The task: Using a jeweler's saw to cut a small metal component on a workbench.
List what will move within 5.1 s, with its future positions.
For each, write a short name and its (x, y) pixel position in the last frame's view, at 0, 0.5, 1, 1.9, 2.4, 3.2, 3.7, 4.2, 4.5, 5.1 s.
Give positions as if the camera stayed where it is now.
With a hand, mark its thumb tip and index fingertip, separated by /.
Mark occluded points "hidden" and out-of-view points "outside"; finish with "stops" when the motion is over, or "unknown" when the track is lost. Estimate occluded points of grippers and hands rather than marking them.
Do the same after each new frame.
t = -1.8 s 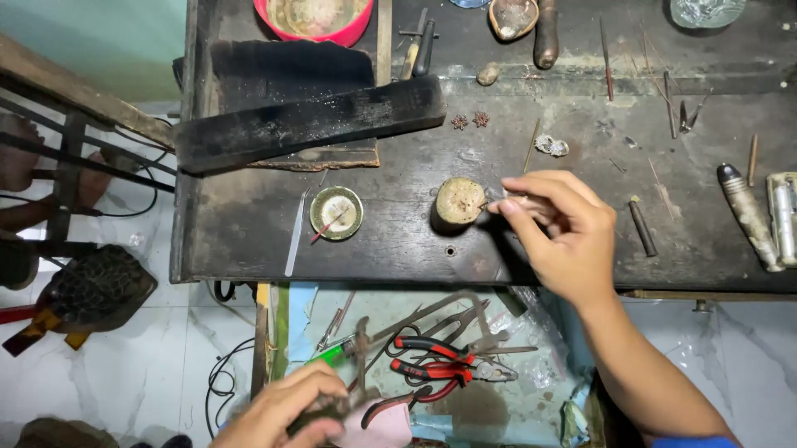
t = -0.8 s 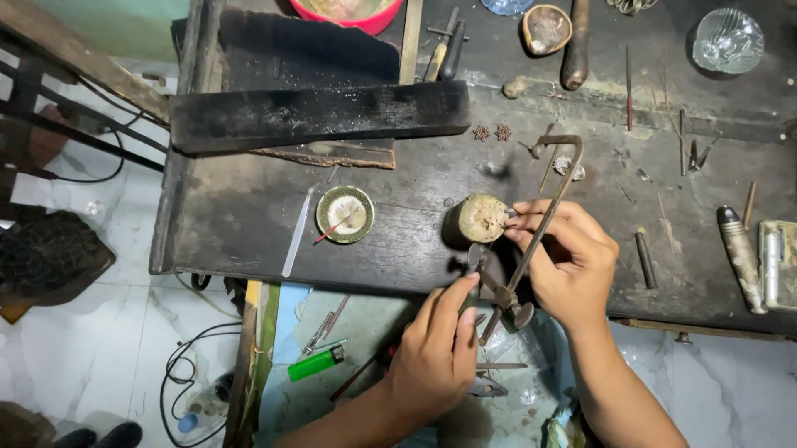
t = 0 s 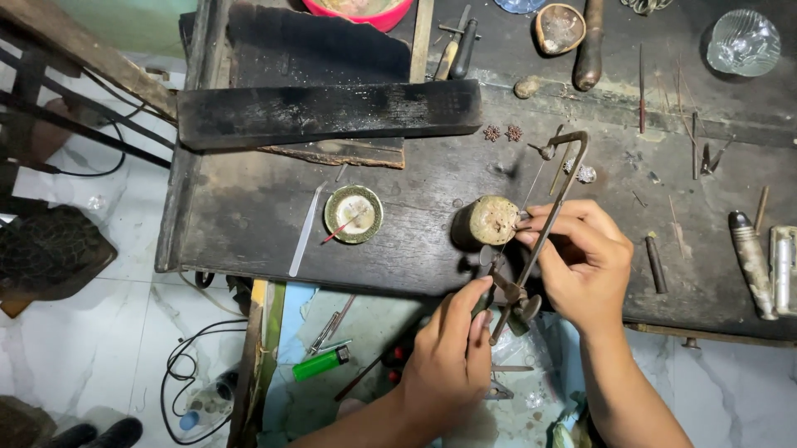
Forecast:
jeweler's saw: (526, 244) (525, 252) (517, 271) (512, 280) (514, 260) (512, 256) (511, 256) (501, 284) (505, 279) (521, 246)
left hand: (478, 320)/(488, 280) (475, 326)/(484, 285) (463, 344)/(475, 305) (464, 355)/(471, 314) (471, 334)/(478, 298) (465, 345)/(477, 301) (472, 338)/(480, 296) (457, 377)/(469, 320) (457, 362)/(469, 317) (473, 333)/(486, 291)

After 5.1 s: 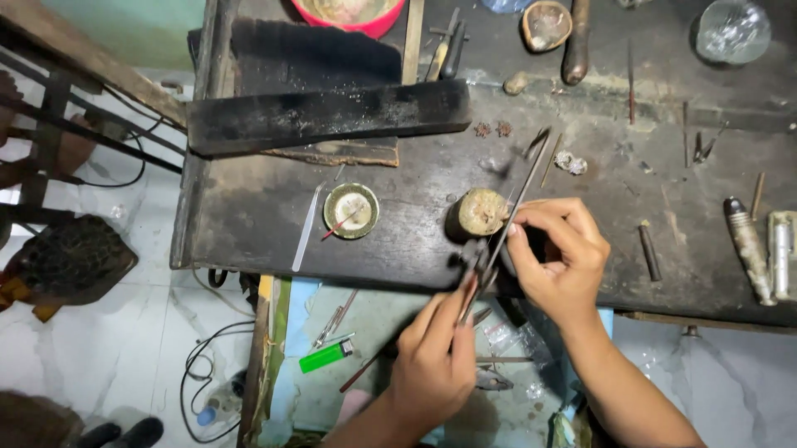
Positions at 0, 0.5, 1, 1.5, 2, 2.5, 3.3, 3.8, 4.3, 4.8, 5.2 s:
jeweler's saw: (504, 233) (486, 274) (507, 232) (485, 276) (509, 231) (489, 272) (495, 262) (499, 247) (486, 275) (506, 231) (497, 250)
left hand: (460, 316)/(472, 276) (444, 356)/(460, 314) (462, 311)/(472, 274) (443, 365)/(458, 316) (463, 315)/(474, 272) (449, 354)/(461, 312) (458, 340)/(462, 302) (463, 326)/(465, 288) (448, 352)/(457, 315) (462, 312)/(472, 274) (458, 326)/(462, 290)

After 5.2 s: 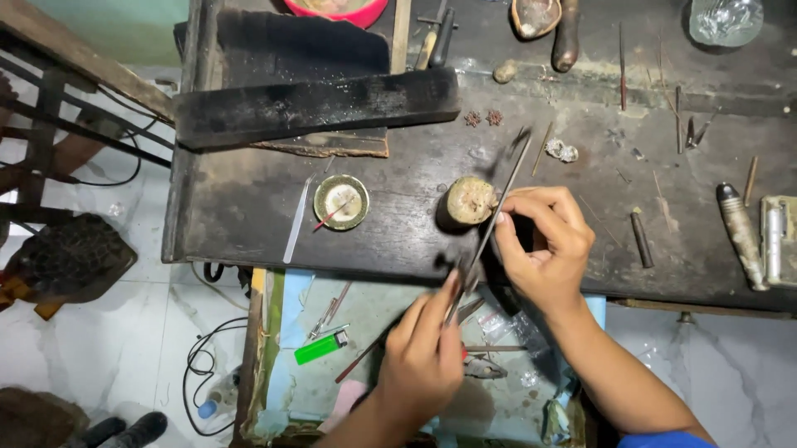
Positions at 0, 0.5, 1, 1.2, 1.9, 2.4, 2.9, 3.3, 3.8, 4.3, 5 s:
jeweler's saw: (487, 236) (476, 258) (493, 226) (479, 257) (477, 260) (485, 236) (467, 267) (474, 261) (481, 243) (473, 264) (475, 259)
left hand: (449, 313)/(452, 277) (443, 335)/(447, 298) (450, 305)/(458, 268) (446, 329)/(448, 294) (446, 335)/(447, 298) (449, 310)/(453, 274) (436, 342)/(441, 302) (445, 331)/(445, 292) (449, 314)/(450, 277) (442, 334)/(442, 296) (441, 330)/(443, 290)

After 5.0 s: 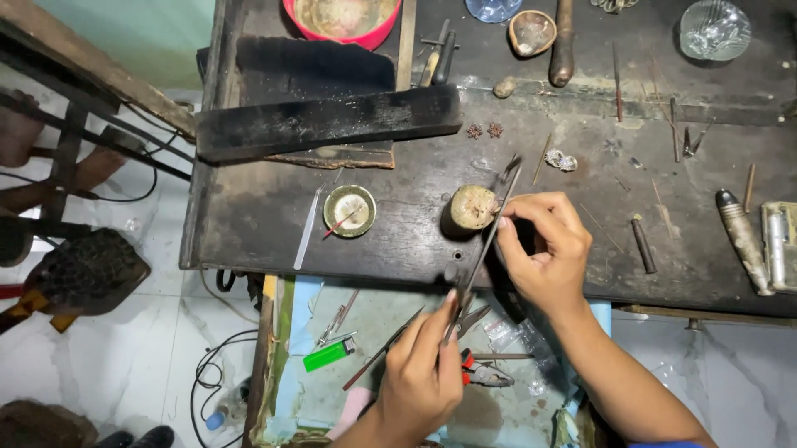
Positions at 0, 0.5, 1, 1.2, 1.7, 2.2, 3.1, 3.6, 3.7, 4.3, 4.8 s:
jeweler's saw: (479, 264) (479, 262) (478, 267) (478, 265) (480, 263) (466, 275) (446, 274) stops
small metal ring: (498, 208) (498, 208) (497, 209) (497, 208) (497, 209) (501, 203) (550, 230) (544, 246) (531, 254) (531, 274) (549, 272)
left hand: (448, 333)/(449, 293) (445, 332)/(449, 294) (443, 336)/(448, 297) (444, 337)/(448, 296) (444, 333)/(450, 295) (437, 344)/(440, 306) (432, 335)/(428, 305) stops
right hand: (506, 215)/(504, 214) (506, 213)/(505, 213) (505, 215)/(504, 213) (506, 214)/(504, 214) (506, 214)/(504, 214) (510, 208)/(508, 209) (560, 236)/(563, 234) (550, 262)/(557, 264) (540, 272)/(547, 274) (540, 292)/(552, 293) (564, 286)/(563, 278)

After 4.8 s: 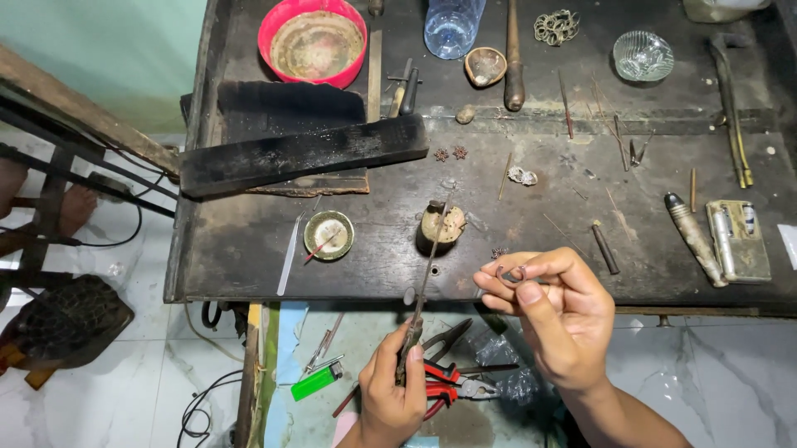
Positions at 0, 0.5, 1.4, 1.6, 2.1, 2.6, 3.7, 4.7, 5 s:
jeweler's saw: (425, 289) (424, 287) (429, 286) (434, 286) (456, 264) (460, 258) (460, 261) (449, 276) (450, 276)
small metal ring: (511, 275) (510, 241) (461, 218) stops
left hand: (414, 352)/(408, 322) (413, 350)/(408, 322) (411, 351)/(407, 321) (412, 351)/(408, 323) (427, 338)/(427, 297) (430, 333)/(432, 289) (427, 339)/(430, 296) (420, 343)/(424, 307) (422, 342)/(423, 307)
right hand: (525, 287)/(524, 280) (521, 249)/(524, 244) (461, 228)/(464, 227) (466, 227)/(466, 225) stops

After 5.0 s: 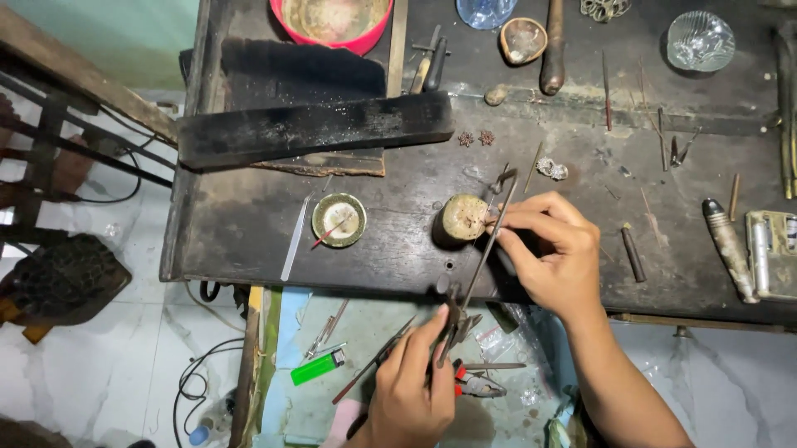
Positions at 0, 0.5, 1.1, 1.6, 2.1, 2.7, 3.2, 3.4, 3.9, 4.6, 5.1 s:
jeweler's saw: (473, 279) (485, 254) (467, 283) (441, 255) (440, 254) (472, 273) (487, 257) (489, 256) (483, 246) (481, 249) (476, 260)
small metal ring: (492, 219) (492, 220) (490, 220) (546, 230) (542, 241) (492, 221) stops
left hand: (438, 347)/(441, 310) (448, 323)/(453, 286) (430, 354)/(436, 318) (424, 330)/(420, 300) (426, 329)/(423, 300) (431, 347)/(436, 306) (444, 333)/(451, 288) (444, 335)/(451, 288) (439, 336)/(450, 290) (439, 329)/(447, 284) (433, 344)/(442, 297)
right hand: (498, 224)/(498, 221) (500, 223)/(499, 220) (497, 225)/(496, 223) (538, 240)/(601, 222) (528, 250)/(605, 232) (499, 226)/(497, 222) stops

